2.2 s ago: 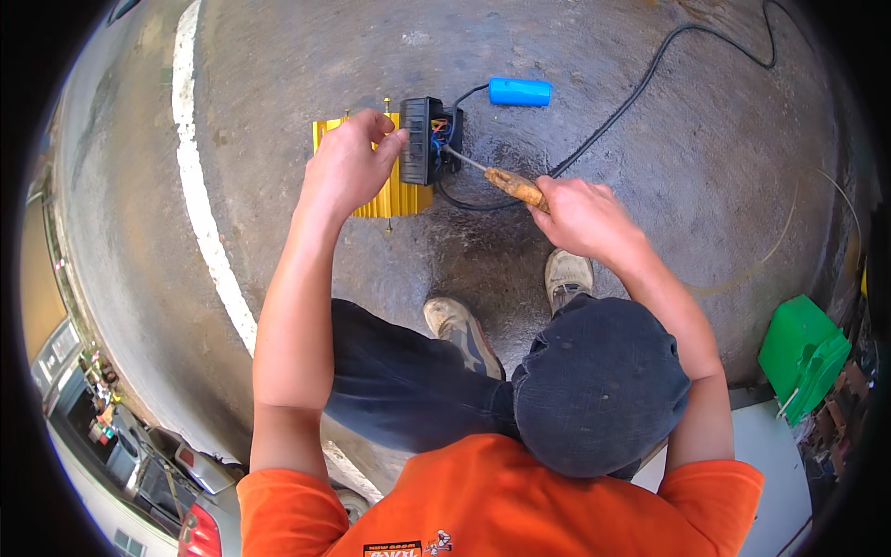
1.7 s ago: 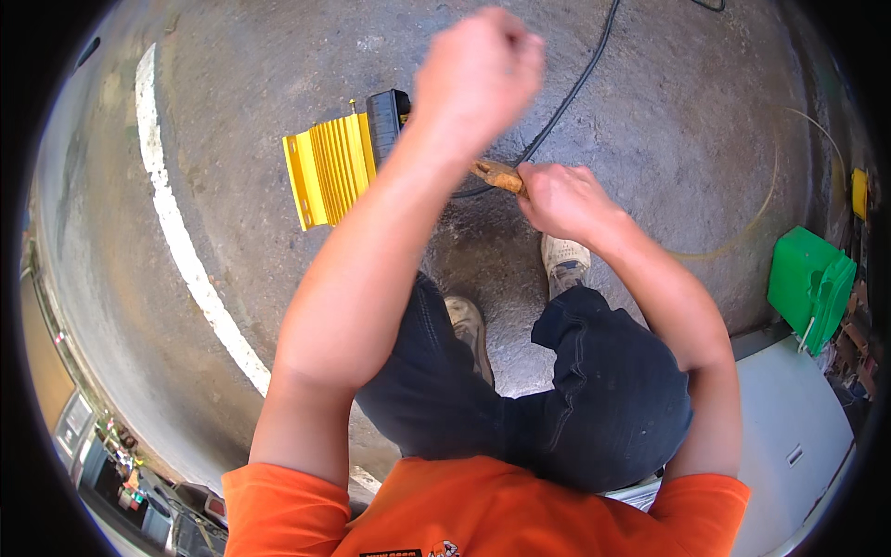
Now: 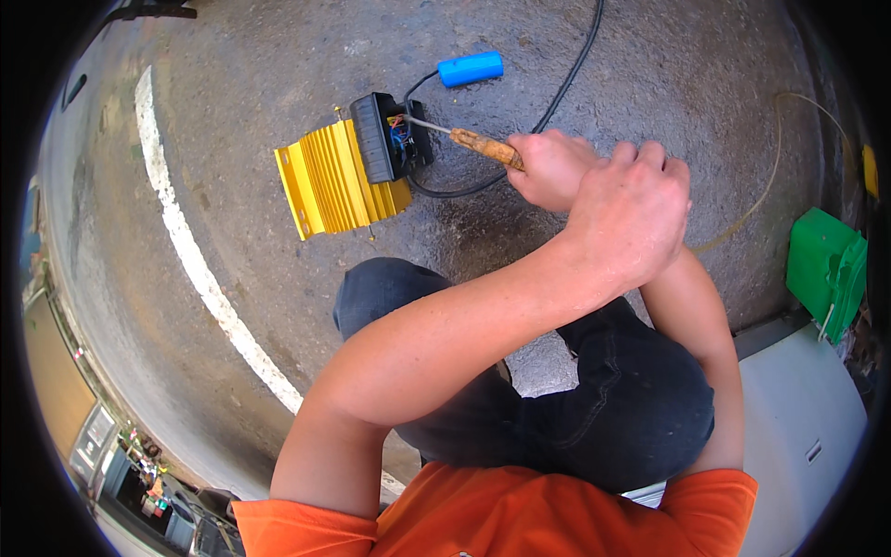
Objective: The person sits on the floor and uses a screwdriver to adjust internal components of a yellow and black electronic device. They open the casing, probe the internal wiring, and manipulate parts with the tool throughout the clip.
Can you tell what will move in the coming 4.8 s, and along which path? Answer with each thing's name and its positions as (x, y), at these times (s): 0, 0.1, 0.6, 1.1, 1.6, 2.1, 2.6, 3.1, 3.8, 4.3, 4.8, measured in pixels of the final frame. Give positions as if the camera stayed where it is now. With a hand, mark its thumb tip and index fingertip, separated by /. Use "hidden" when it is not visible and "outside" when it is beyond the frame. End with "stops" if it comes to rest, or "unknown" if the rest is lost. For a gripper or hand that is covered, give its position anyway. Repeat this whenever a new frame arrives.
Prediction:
tan air blow gun with metal nozzle: (486, 146) (475, 164) (475, 134) (485, 154) (491, 158) (483, 180) (487, 167) (508, 168) (496, 155) (503, 161) (485, 149)
left hand: (678, 206)/(661, 188) (679, 207)/(664, 190) (686, 196)/(680, 180) (687, 199)/(684, 181) (686, 197)/(684, 182) (683, 198)/(680, 182) (680, 195)/(677, 180) (692, 212)/(682, 183) stops
right hand: (517, 172)/(519, 163) (509, 176)/(510, 166) (503, 156)/(503, 149) (520, 166)/(515, 153) (527, 181)/(522, 173) (519, 192)/(513, 188) (525, 176)/(520, 170) (539, 191)/(533, 182) (507, 180)/(519, 181) (511, 187)/(523, 188) (493, 173)/(506, 175)

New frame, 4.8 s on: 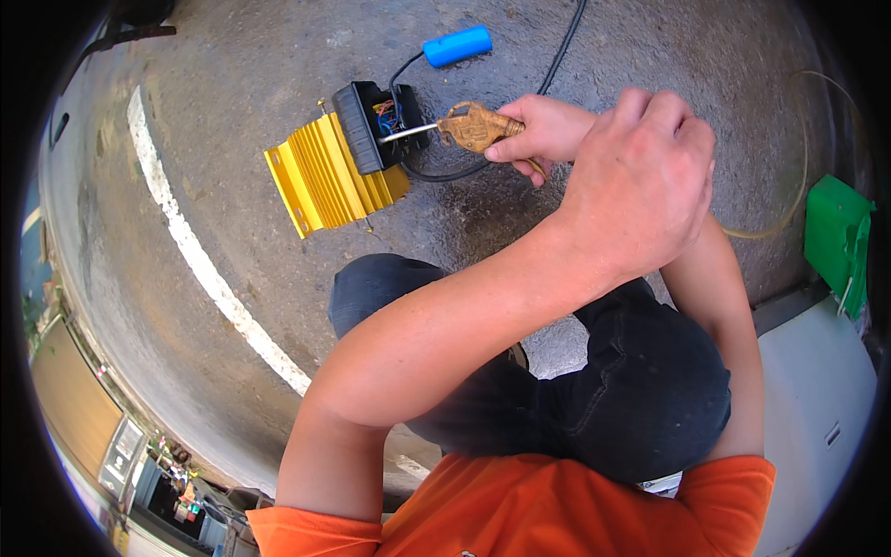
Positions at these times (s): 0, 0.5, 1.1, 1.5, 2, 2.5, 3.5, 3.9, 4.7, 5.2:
tan air blow gun with metal nozzle: (476, 128) (475, 126) (478, 127) (486, 127) (488, 116) (458, 93) (478, 119) (482, 122) (474, 115) (465, 106)
right hand: (487, 153)/(502, 154) (490, 148)/(504, 149) (493, 148)/(512, 148) (501, 153)/(525, 153) (502, 139)/(524, 140) (470, 122)/(490, 129) (491, 136)/(510, 138) (495, 138)/(513, 140) (486, 134)/(503, 137) (477, 120)/(492, 122)

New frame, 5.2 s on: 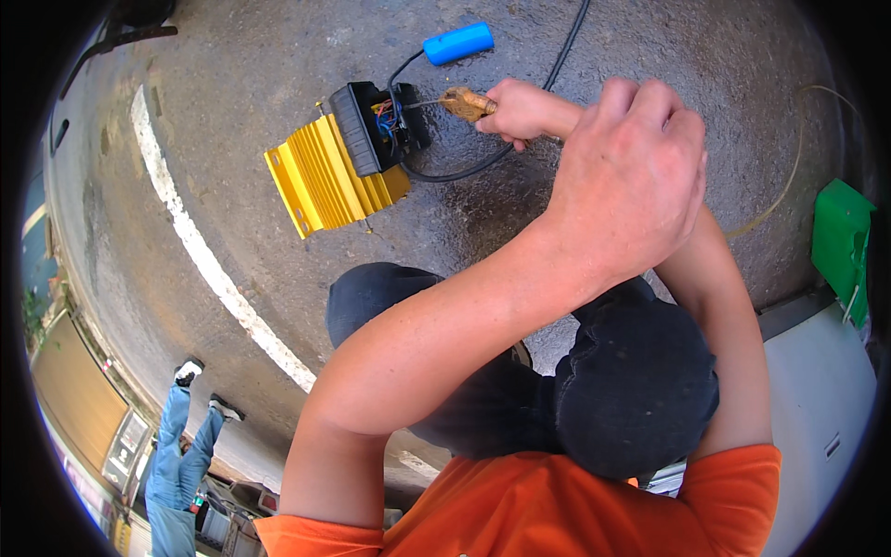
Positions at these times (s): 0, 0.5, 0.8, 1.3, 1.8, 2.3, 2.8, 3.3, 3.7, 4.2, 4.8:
tan air blow gun with metal nozzle: (468, 104) (465, 118) (461, 94) (469, 94) (474, 117) (479, 126) (485, 132) (463, 100) (470, 98) (476, 92) (472, 99)
left hand: (688, 157)/(686, 146) (686, 157)/(684, 146) (688, 159)/(686, 147) (692, 163)/(688, 148) (694, 176)/(684, 145) (692, 170)/(682, 140) (696, 168)/(687, 138) (689, 150)/(688, 142) (687, 151)/(687, 143) (693, 156)/(690, 147) (694, 158)/(690, 149)
right hand: (479, 119)/(494, 121) (480, 132)/(493, 129) (479, 119)/(491, 115) (488, 118)/(497, 112) (493, 131)/(506, 128) (499, 142)/(513, 140) (507, 150)/(523, 150) (479, 123)/(491, 121) (486, 120)/(494, 115) (488, 118)/(502, 113) (485, 126)/(495, 120)

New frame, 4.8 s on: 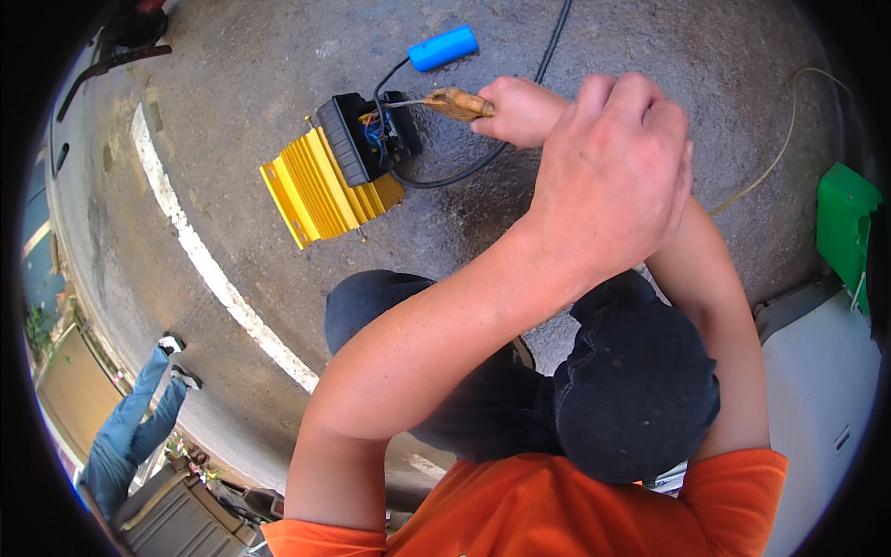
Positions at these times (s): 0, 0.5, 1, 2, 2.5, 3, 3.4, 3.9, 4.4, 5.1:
tan air blow gun with metal nozzle: (458, 104) (457, 112) (446, 114) (463, 128) (470, 128) (472, 122) (471, 119) (466, 111) (467, 109) (467, 101)
right hand: (472, 131)/(482, 124) (476, 133)/(482, 124) (467, 127)/(478, 120) (487, 143)/(493, 135) (490, 151)/(493, 141) (494, 140)/(504, 134) (492, 136)/(505, 130) (484, 129)/(494, 123) (486, 125)/(498, 120) (500, 109)/(490, 95)

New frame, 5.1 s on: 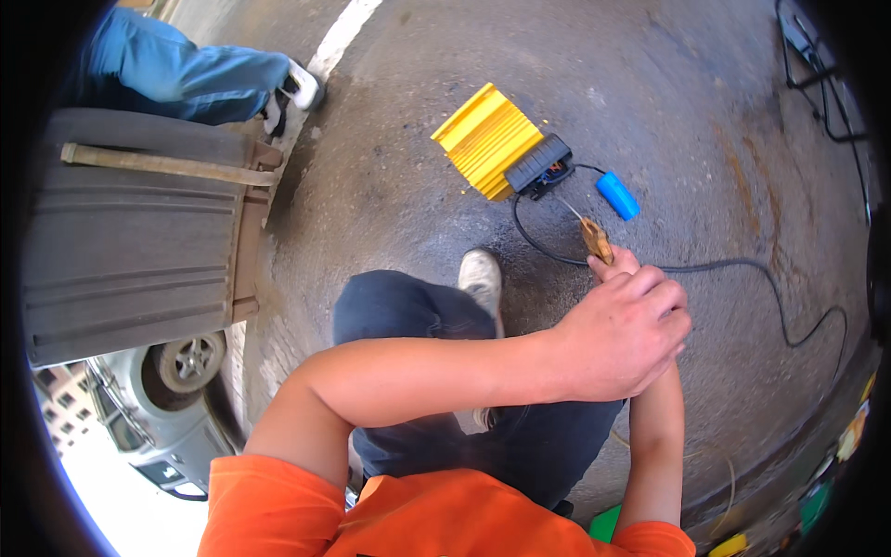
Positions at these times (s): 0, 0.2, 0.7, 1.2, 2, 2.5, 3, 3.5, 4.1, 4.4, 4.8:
tan air blow gun with metal nozzle: (596, 240) (612, 246) (596, 225) (594, 211) (617, 220) (611, 217) (616, 235) (627, 256) (611, 236) (572, 205) (483, 209)
yellow motor housing with black junction box: (501, 148) (501, 148) (501, 148) (501, 148) (501, 148) (501, 148) (491, 138) (484, 150) (446, 194) (443, 203) (434, 218)
left hand: (666, 339)/(670, 319) (709, 307)/(702, 284) (653, 397)/(665, 355) (601, 369)/(598, 332) (443, 189)/(427, 181) (439, 210)/(429, 204) (560, 156)/(558, 132) (536, 160)/(535, 141) (414, 244)/(405, 223) (426, 258)/(412, 235) (413, 280)/(389, 258)
right hand: (598, 264)/(604, 252) (612, 271)/(620, 261) (603, 240)/(612, 239) (595, 230)/(605, 229) (615, 238)/(620, 232) (613, 234)/(617, 224) (613, 255)/(619, 252) (622, 274)/(627, 273) (603, 258)/(607, 260) (568, 226)/(589, 229) (480, 224)/(532, 219)

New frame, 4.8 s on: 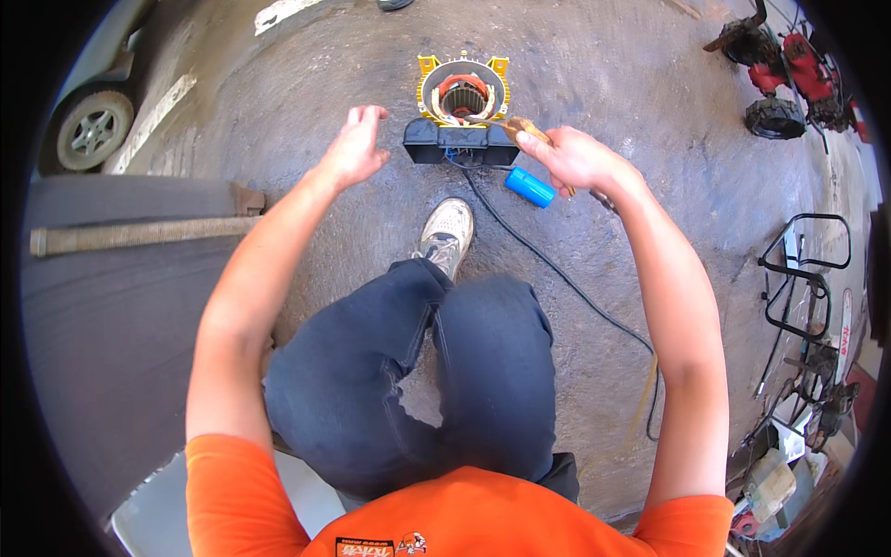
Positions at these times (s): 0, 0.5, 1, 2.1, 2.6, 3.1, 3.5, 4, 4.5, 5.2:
tan air blow gun with metal nozzle: (526, 132) (524, 109) (517, 100) (458, 108) (514, 128) (535, 127) (498, 123) (501, 105) (495, 78) (499, 74)
left hand: (385, 150)/(384, 113) (478, 254)/(465, 226) (520, 279)/(530, 272) (526, 285)/(535, 282) (538, 298)/(544, 296) (536, 297)/(542, 295) (537, 294)/(545, 292) (536, 302)/(548, 296) (544, 271)/(562, 264) (533, 261)/(549, 247)
right hand: (519, 138)/(552, 174) (511, 112)/(555, 139) (508, 110)/(552, 128) (451, 125)/(508, 133) (500, 144)/(552, 149) (529, 141)/(580, 153) (490, 140)/(547, 160) (495, 120)/(536, 131) (483, 91)/(521, 100) (484, 82)/(526, 94)

